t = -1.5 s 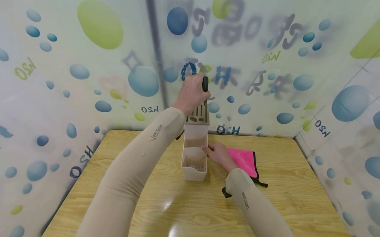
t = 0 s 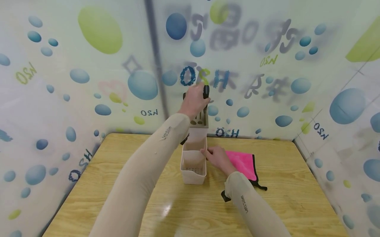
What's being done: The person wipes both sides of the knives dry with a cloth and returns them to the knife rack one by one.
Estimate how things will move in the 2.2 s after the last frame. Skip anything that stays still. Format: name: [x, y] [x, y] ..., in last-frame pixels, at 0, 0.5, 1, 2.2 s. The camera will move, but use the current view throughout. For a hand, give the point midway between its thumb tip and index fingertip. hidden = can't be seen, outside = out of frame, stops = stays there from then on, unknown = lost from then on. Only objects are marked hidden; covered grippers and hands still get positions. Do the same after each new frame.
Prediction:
left hand: [205, 94] [205, 97] [205, 96] [186, 111]

